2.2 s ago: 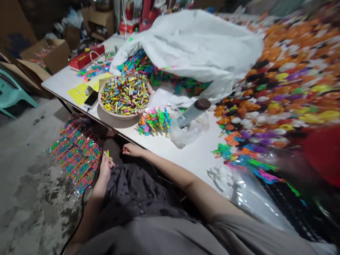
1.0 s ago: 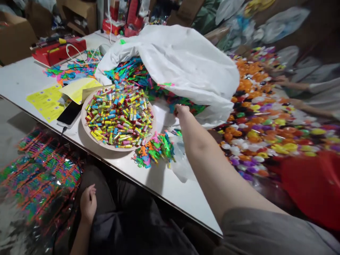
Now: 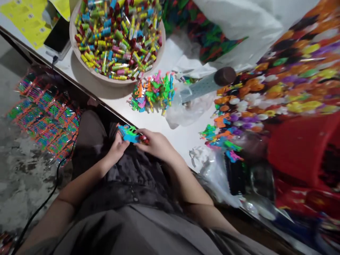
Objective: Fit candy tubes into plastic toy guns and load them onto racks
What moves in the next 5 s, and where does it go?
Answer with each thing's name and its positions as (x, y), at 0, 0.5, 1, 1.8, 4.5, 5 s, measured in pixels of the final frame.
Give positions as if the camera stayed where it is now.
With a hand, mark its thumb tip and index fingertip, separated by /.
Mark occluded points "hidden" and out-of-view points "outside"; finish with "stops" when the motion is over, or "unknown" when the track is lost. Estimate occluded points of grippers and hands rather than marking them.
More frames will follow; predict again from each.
handful of candy tubes: (143, 138) (141, 147) (142, 146) (138, 149) hidden (126, 156)
blue and green toy guns: (129, 133) (114, 144) (118, 149) (118, 149) hidden hidden
left hand: (126, 137)/(126, 128) (110, 135)/(114, 140) (110, 139)/(119, 134) (122, 149)/(117, 143) (93, 124)/(99, 122) (116, 143)/(124, 128)
right hand: (138, 143)/(138, 132) (135, 145)/(133, 142) (133, 148)/(136, 143) (129, 153)/(129, 149) unknown

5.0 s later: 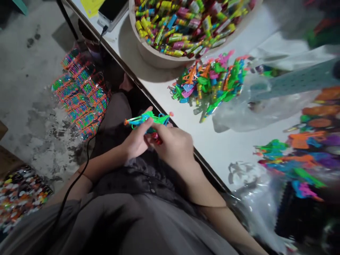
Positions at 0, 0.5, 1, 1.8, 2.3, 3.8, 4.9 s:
handful of candy tubes: (156, 137) (196, 124) (181, 123) (162, 118) (164, 127) (165, 129) (157, 133)
blue and green toy guns: (149, 119) (143, 123) (143, 124) (140, 130) (137, 126) (139, 129) (138, 133)
left hand: (153, 117)/(162, 107) (149, 125)/(147, 120) (145, 127)/(142, 121) (146, 131)/(144, 125) (144, 127)/(139, 123) (143, 128)/(140, 126) (140, 138)/(135, 124)
right hand: (150, 134)/(148, 124) (189, 113)/(176, 115) (170, 124)/(167, 122) (153, 119)/(148, 114) (160, 126)/(155, 122) (163, 125)/(157, 121) (145, 135)/(144, 135)

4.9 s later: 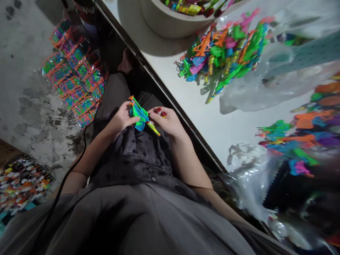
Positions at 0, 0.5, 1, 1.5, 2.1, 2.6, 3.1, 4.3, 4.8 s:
handful of candy tubes: (160, 113) (159, 115) (164, 111) (162, 111) (160, 114) (150, 117) hidden hidden hidden
blue and green toy guns: (139, 114) (144, 106) (143, 116) (138, 113) (139, 115) (136, 113) (269, 16) hidden hidden
orange and green toy guns: hidden hidden hidden hidden hidden hidden hidden outside (142, 95)
left hand: (142, 119)/(136, 105) (144, 115)/(135, 103) (139, 107)/(140, 109) (145, 113)/(135, 102) (145, 115)/(135, 103) (142, 112)/(133, 105) (121, 96)/(120, 94) (109, 85)/(117, 87) (147, 93)/(147, 100)
right hand: (148, 114)/(146, 116) (150, 113)/(151, 117) (156, 112)/(155, 114) (154, 113)/(155, 106) (151, 117)/(152, 113) (145, 120)/(146, 114) (253, 40)/(264, 28) outside (161, 115)/(150, 112)

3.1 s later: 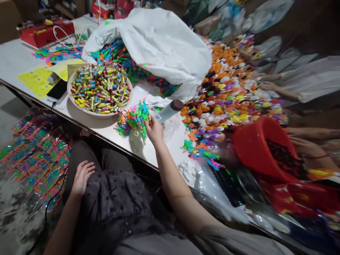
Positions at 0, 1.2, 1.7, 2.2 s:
orange and green toy guns: hidden (161, 78) (102, 162) (111, 164)
left hand: (88, 165)/(87, 162) (77, 158)/(85, 156) (104, 161)/(108, 163) (113, 162)/(112, 160)
right hand: (143, 123)/(145, 117) (154, 86)/(158, 75) (120, 173)/(112, 173) (124, 164)/(125, 161)

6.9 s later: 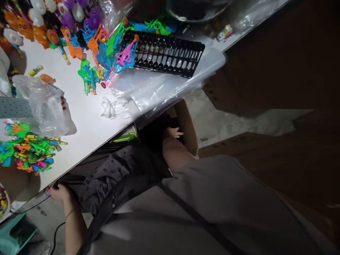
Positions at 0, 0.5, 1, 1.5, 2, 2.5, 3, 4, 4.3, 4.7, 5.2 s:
black plastic rack: hidden hidden (142, 146) (94, 176) (94, 138) (95, 141) stops
yellow label sheet: hidden hidden hidden hidden outside outside outside outside outside outside (75, 232)
left hand: (60, 180)/(56, 179) (61, 186)/(60, 183) (67, 192)/(66, 187) (71, 198)/(70, 194) (68, 196)/(68, 192) (72, 198)/(73, 194) (73, 200)/(73, 196) outside unknown

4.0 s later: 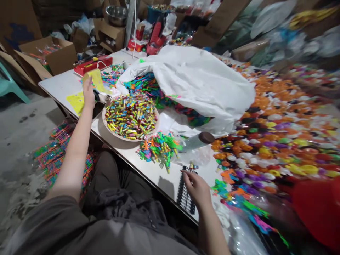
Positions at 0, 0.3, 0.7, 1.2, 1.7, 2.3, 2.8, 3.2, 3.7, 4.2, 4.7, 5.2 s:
yellow label sheet: (97, 80) (110, 109) (142, 177) (136, 196) (136, 212) (134, 202) (132, 188) (147, 185) (133, 162) (178, 95) (175, 110) (173, 127)
single yellow label: hidden hidden hidden hidden hidden hidden hidden (136, 179) (224, 203) (201, 201) (192, 203) (159, 188)
right hand: (182, 175)/(178, 173) (164, 176)/(160, 170) (140, 195)/(154, 169) (157, 192)/(156, 186) (139, 190)/(132, 184) (132, 177)/(126, 172) (130, 173)/(128, 172) (145, 186)/(142, 186) (236, 204)/(226, 199) (208, 190)/(207, 188) (203, 191)/(202, 188) (182, 186)/(195, 176)

